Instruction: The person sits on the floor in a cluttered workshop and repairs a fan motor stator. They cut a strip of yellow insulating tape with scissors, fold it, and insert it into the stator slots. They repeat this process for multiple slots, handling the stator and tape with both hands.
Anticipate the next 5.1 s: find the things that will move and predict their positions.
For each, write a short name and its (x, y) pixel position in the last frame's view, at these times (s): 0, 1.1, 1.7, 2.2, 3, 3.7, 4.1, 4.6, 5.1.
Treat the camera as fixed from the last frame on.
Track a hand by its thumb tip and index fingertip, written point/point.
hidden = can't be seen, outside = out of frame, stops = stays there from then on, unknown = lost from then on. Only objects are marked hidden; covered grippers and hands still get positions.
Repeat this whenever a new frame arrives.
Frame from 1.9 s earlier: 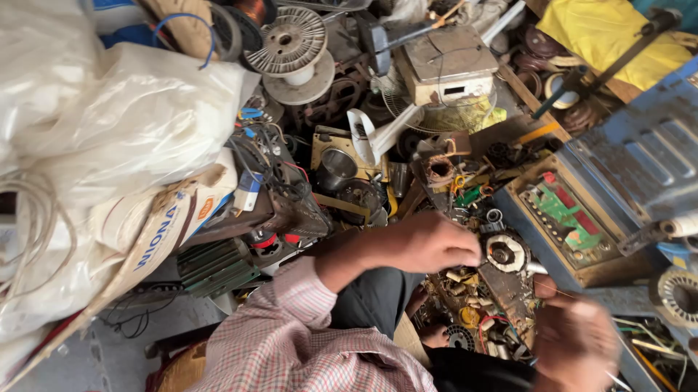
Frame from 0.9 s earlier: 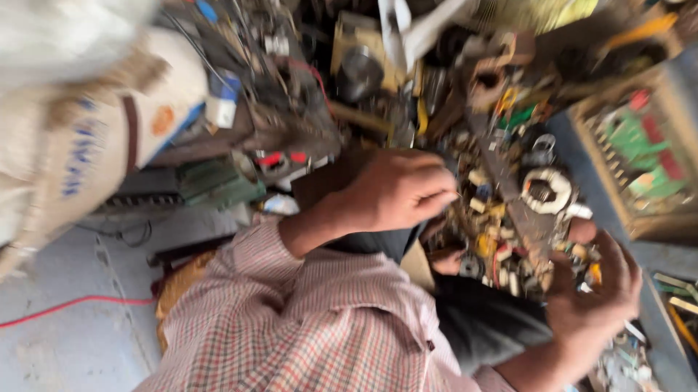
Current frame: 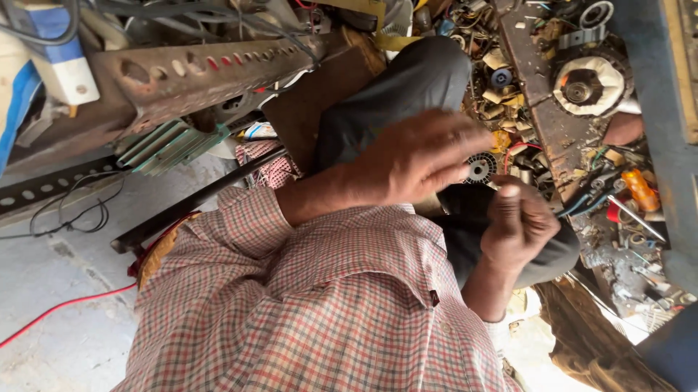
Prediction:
thin copper wire: (485, 180) (506, 190) (488, 185) (496, 150) hidden hidden hidden hidden hidden
left hand: (467, 163)/(461, 149) (503, 187)/(516, 180) (490, 179)/(499, 176) (524, 125)/(518, 114) (491, 129)/(504, 117) (375, 77)/(376, 58) (359, 77)/(370, 59) (361, 83)/(384, 61) (381, 119)/(384, 69)
right hand: (506, 186)/(499, 178) (510, 194)/(509, 185) (480, 192)/(478, 181) (495, 223)/(517, 217) (489, 229)/(497, 231) (482, 248)/(502, 244) (462, 224)/(480, 219) (471, 82)/(489, 56) outside

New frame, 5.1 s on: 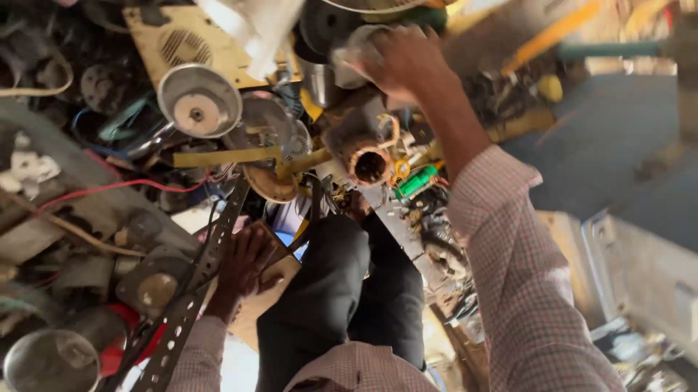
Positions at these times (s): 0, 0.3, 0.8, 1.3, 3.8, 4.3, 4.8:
left hand: (292, 270)/(287, 225) (301, 268)/(290, 221) (275, 266)/(245, 221) outside outside outside outside
right hand: (363, 88)/(372, 63) (359, 90)/(370, 63) (341, 85)/(371, 70) (329, 96)/(366, 78) unknown

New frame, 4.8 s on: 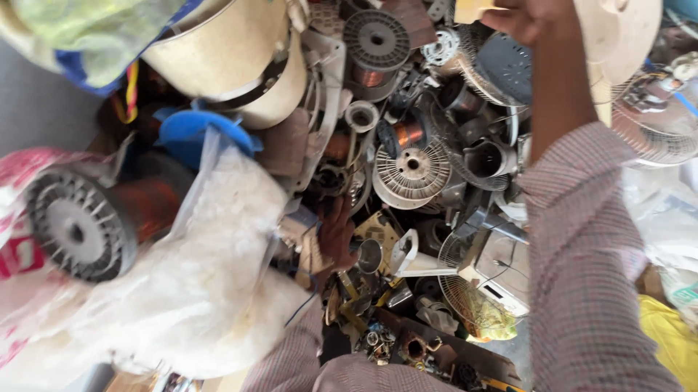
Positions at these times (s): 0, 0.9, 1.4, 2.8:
left hand: (370, 247)/(357, 223) (369, 246)/(357, 227) (366, 244)/(358, 227) (355, 249)/(348, 218)
right hand: outside (355, 325)/(363, 302) (384, 348)/(395, 328) outside

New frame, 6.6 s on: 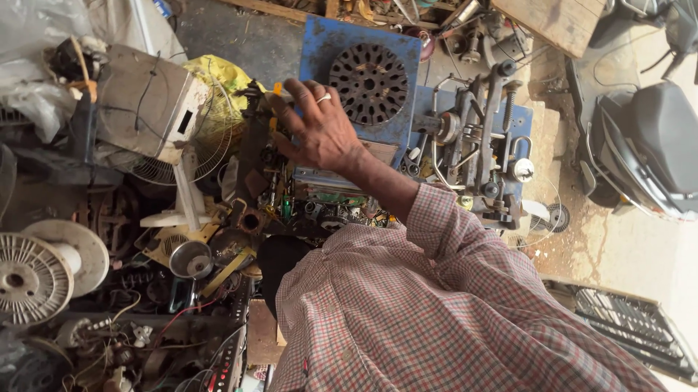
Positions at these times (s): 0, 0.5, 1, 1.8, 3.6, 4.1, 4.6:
right hand: (273, 137)/(272, 94) (276, 134)/(274, 103) (281, 128)/(285, 109) (298, 121)/(296, 102) unknown

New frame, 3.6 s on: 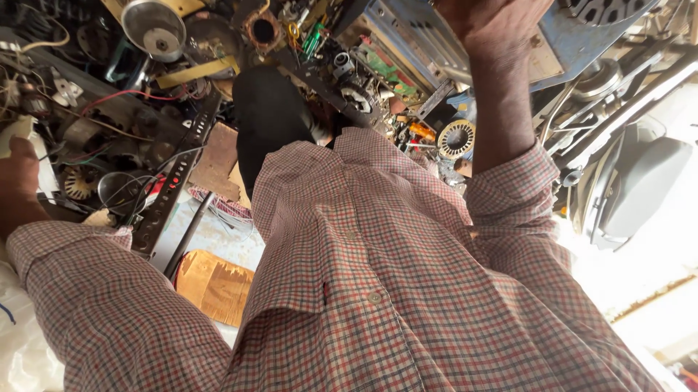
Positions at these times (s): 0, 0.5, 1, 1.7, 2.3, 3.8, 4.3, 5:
long yellow printed strip: (207, 71) (207, 71) (207, 71) (207, 71) (229, 75) (329, 212) (335, 221) (326, 200)

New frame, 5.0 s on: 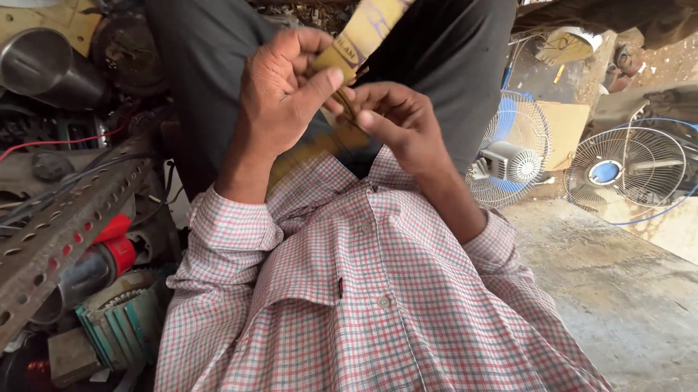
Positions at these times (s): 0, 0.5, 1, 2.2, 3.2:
long yellow printed strip: (336, 71) (351, 61) (350, 53) (346, 62) (366, 140)
left hand: (337, 69)/(333, 47) (348, 60)/(341, 46) (347, 55)/(335, 42) (342, 75)/(328, 47) (396, 149)/(403, 135)
right hand: (365, 113)/(357, 91) (367, 87)/(368, 78) (362, 75)/(366, 71) (352, 88)/(353, 81) (352, 52)/(348, 50)

